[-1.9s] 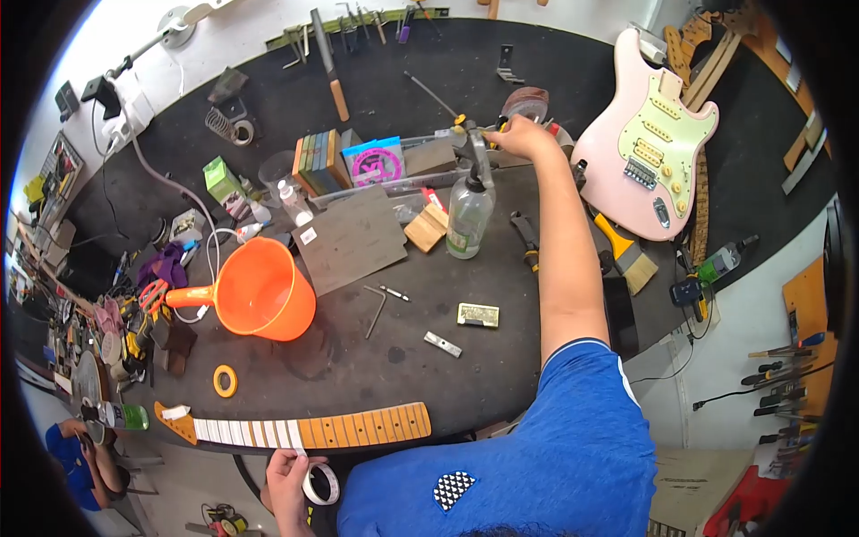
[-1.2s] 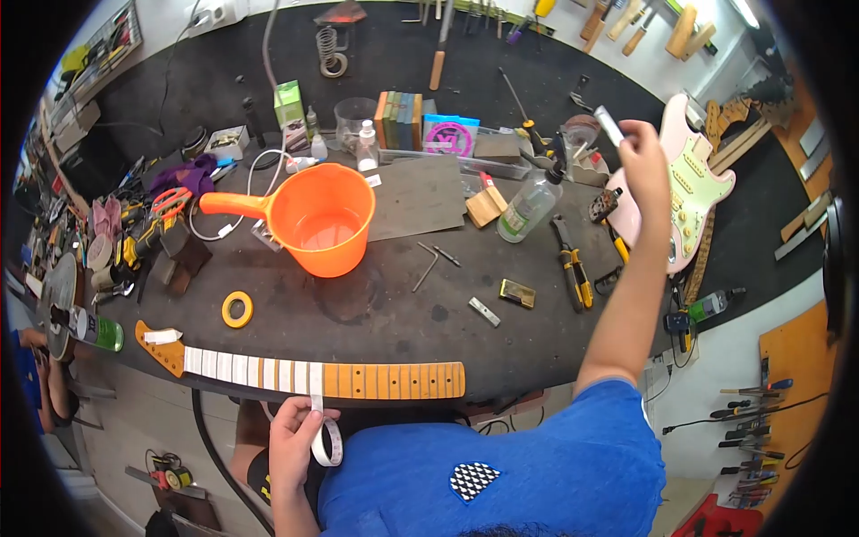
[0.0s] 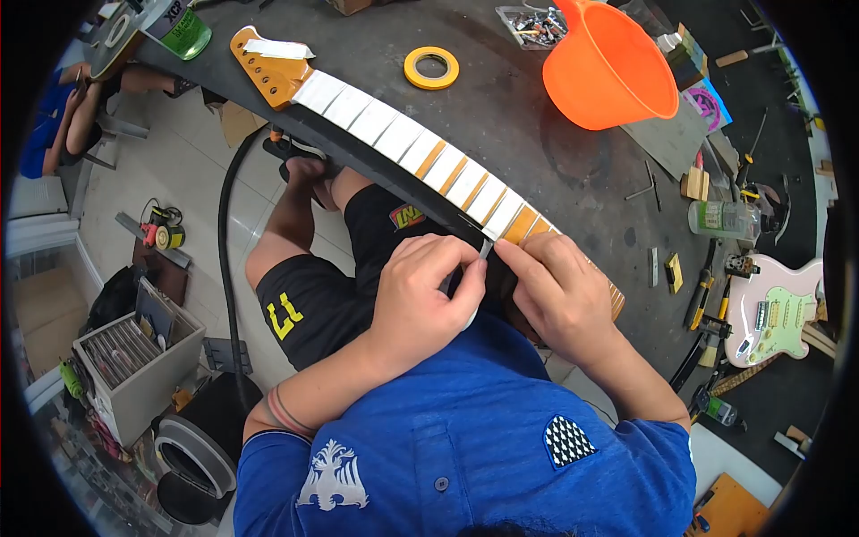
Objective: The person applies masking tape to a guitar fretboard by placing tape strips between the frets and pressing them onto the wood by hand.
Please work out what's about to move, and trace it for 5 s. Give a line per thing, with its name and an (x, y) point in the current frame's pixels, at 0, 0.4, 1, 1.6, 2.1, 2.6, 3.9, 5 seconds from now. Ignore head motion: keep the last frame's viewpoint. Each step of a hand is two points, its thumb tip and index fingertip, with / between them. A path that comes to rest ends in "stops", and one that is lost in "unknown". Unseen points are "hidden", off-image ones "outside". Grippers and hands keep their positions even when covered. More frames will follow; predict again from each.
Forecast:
white masking tape roll: (467, 311) (452, 320) (425, 305) (418, 308) (425, 308) (470, 297) (477, 286) (478, 284)
silver utility knife blade: (486, 234) (515, 113) (470, 85) stops
left hand: (472, 265)/(472, 263) (467, 282)/(471, 279) (432, 260)/(436, 260) (425, 260)/(432, 260) (446, 281)/(451, 259) (494, 316)/(490, 253) (481, 257)/(498, 242) (480, 253)/(496, 243)
right hand: (522, 282)/(506, 244) (551, 141)/(540, 127) (508, 172)/(521, 148) (503, 235)/(514, 191) (489, 215)/(495, 169) (520, 256)/(528, 250) (523, 182)/(532, 190) (522, 184)/(532, 190)

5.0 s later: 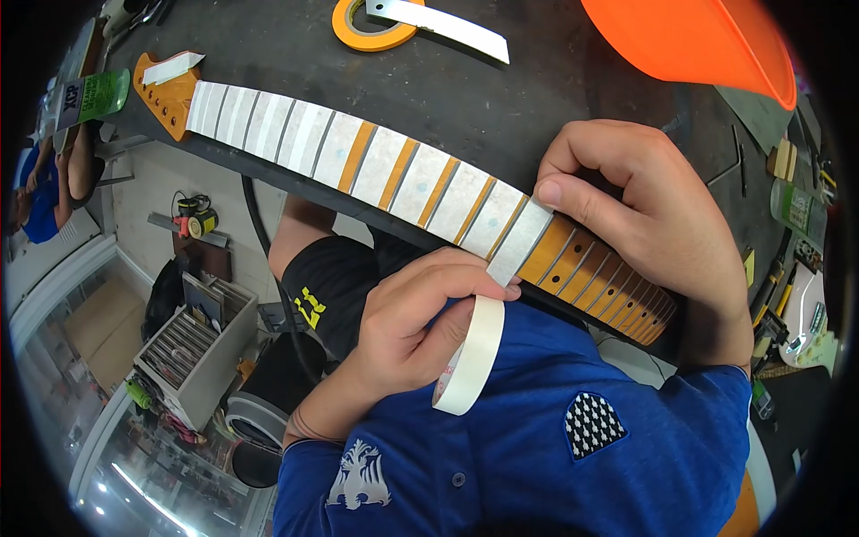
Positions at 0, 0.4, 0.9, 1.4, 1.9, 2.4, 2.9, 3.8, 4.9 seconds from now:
white masking tape roll: (468, 354) (467, 355) (468, 355) (469, 355) (469, 356) (468, 357) (467, 355) (477, 339) (476, 323)
left hand: (478, 301)/(500, 289) (483, 300)/(500, 287) (479, 301)/(498, 289) (476, 302)/(497, 290) (475, 301)/(494, 292) (476, 301)/(494, 293) (476, 302)/(497, 292) (481, 292)/(493, 277) (475, 283)/(499, 269)
right hand: (542, 191)/(562, 191) (542, 192)/(560, 191) (540, 191)/(558, 190) (540, 190)/(557, 189) (540, 191)/(558, 190) (543, 190)/(559, 187) (541, 188)/(558, 185) (543, 194)/(556, 183) (538, 275)/(521, 253)

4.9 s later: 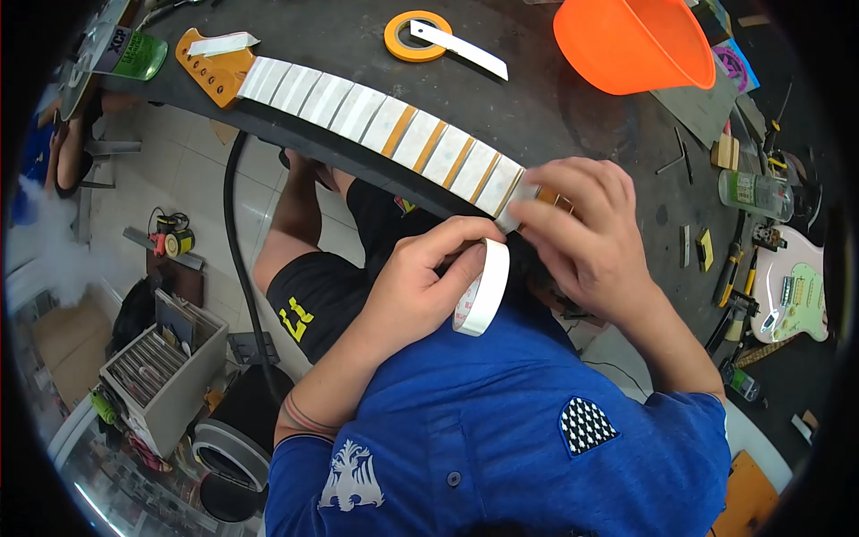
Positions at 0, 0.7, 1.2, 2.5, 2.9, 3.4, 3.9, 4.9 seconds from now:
white masking tape roll: (481, 286) (475, 283) (476, 281) (478, 299) (482, 297) (495, 323) (455, 356) outside
silver utility knife blade: (460, 47) (460, 47) (460, 47) (506, 232) (498, 230) (482, 224) (553, 123) (572, 129)
left hand: (479, 249)/(498, 237) (482, 250)/(500, 236) (486, 260)/(500, 234) (473, 270)/(491, 255) (472, 272)/(491, 258) (481, 300)/(505, 281) (425, 319)/(448, 315) outside
right hand: (532, 231)/(521, 206) (547, 224)/(534, 213) (575, 120)/(566, 110) (534, 259)/(522, 241) (523, 257)/(508, 238) (519, 261)/(505, 238) (570, 132)/(562, 115) (594, 147)/(589, 128)

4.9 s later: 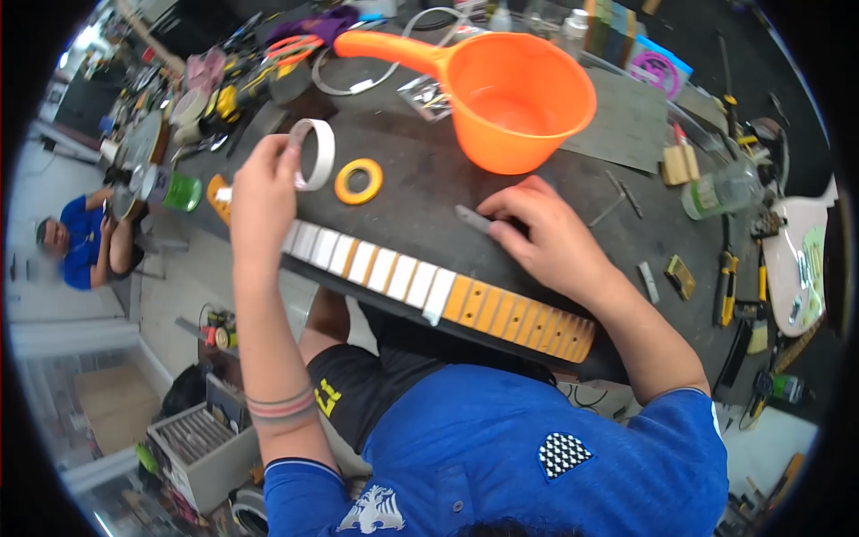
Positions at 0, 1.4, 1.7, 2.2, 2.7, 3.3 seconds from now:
silver utility knife blade: (479, 222) hidden (598, 183) (670, 206) hidden hidden
left hand: (293, 147)/(291, 141) (425, 306)/(428, 295) (423, 312)/(431, 305) (423, 314)/(433, 305) (428, 317)/(440, 296) (438, 324)/(443, 311)
right hand: (497, 231)/(489, 217) (495, 218)/(487, 214) (616, 199)/(614, 185) (679, 215)/(677, 198) (552, 190)/(579, 172) (502, 150)/(535, 151)

